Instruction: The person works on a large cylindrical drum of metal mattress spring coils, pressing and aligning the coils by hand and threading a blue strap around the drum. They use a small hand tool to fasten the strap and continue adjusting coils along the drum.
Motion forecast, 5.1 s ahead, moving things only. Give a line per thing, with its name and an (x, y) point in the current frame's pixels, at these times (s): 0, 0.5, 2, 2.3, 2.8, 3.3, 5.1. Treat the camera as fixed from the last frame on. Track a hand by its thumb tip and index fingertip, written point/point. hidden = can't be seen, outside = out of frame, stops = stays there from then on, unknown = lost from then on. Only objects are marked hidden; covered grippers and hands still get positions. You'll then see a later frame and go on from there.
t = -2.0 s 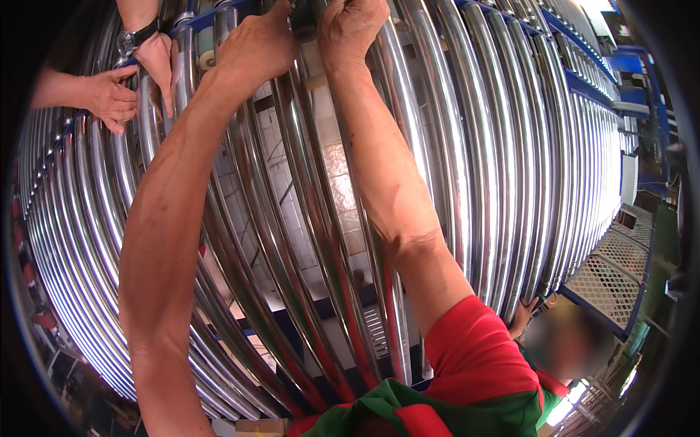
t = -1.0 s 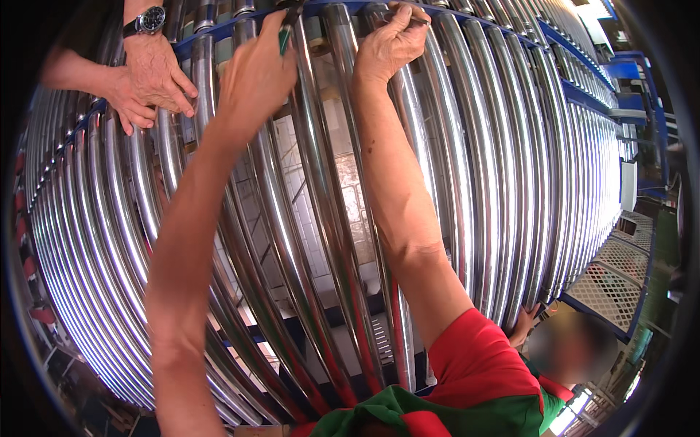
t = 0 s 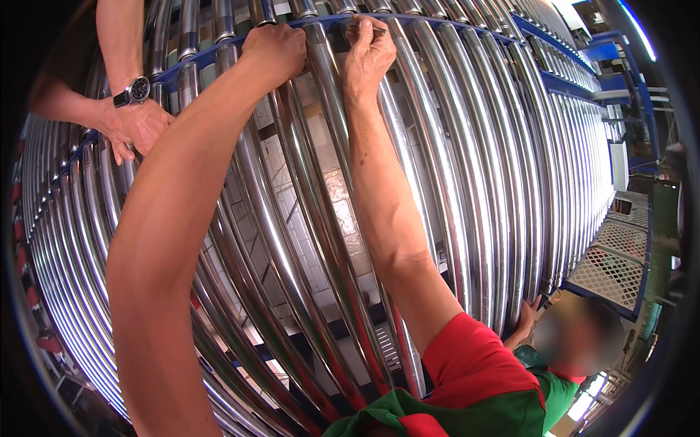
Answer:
thin metal rod tool: (370, 29) (355, 28) (383, 79) stops
left hand: (288, 52)/(289, 42) (292, 53)/(288, 45) (291, 61)/(278, 39) (294, 69)/(283, 54) (286, 51)/(284, 25) (320, 34)/(318, 33) (263, 51)/(263, 41)
right hand: (369, 17)/(355, 18) (350, 20)/(340, 24) (400, 54)/(392, 70) (395, 57)/(388, 69) (389, 57)/(385, 70) stops

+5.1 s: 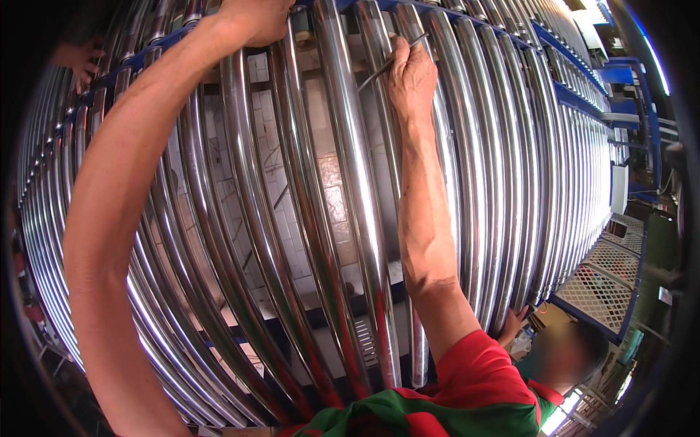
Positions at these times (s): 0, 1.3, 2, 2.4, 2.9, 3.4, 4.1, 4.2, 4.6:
green-handled hand tool: hidden hidden (129, 238) (144, 231) (152, 216) (151, 221) stops
thin metal rod tool: (392, 62) (392, 58) (393, 62) (395, 66) (404, 116) (394, 22) (358, 6) (353, 4) outside
left hand: (271, 21)/(272, 11) (293, 29)/(291, 19) (134, 237)/(113, 224) (150, 237)/(136, 230) (156, 226)/(142, 219) (155, 229)/(141, 223) (155, 235)/(140, 227) stops
right hand: (401, 39)/(397, 52) (392, 35)/(395, 48) (398, 39)/(398, 47) (408, 42)/(409, 59) (423, 98)/(413, 109) (394, 17)/(388, 16) outside outside outside

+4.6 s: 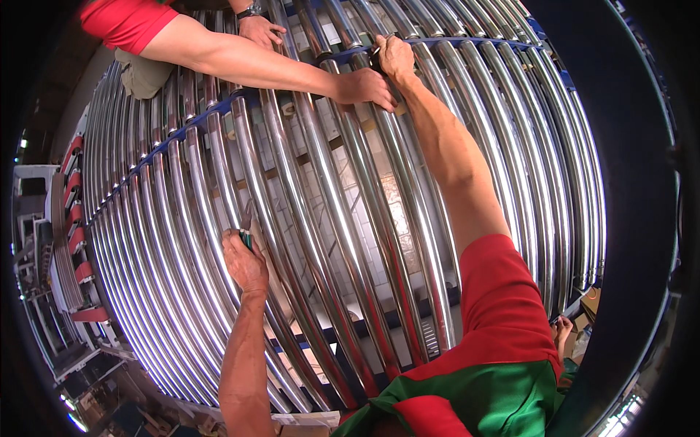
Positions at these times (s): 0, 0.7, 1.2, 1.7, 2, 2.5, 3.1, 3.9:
green-handled hand tool: (247, 231) (253, 220) (256, 225) (257, 217) stops
thin metal rod tool: (382, 47) (430, 98) (208, 155) hidden hidden hidden hidden hidden
left hand: (250, 242)/(238, 234) (258, 236)/(244, 226) (259, 235)/(246, 226) (257, 231)/(250, 224) (258, 227)/(252, 221) (257, 225)/(253, 220) (262, 227)/(248, 221) (256, 227)/(249, 222)
right hand: (375, 35)/(380, 45) (455, 85)/(437, 87) (208, 171)/(212, 159) (357, 219)/(372, 198) (380, 213)/(403, 193) (381, 210)/(403, 188) (374, 212)/(398, 198) (413, 213)/(432, 199)

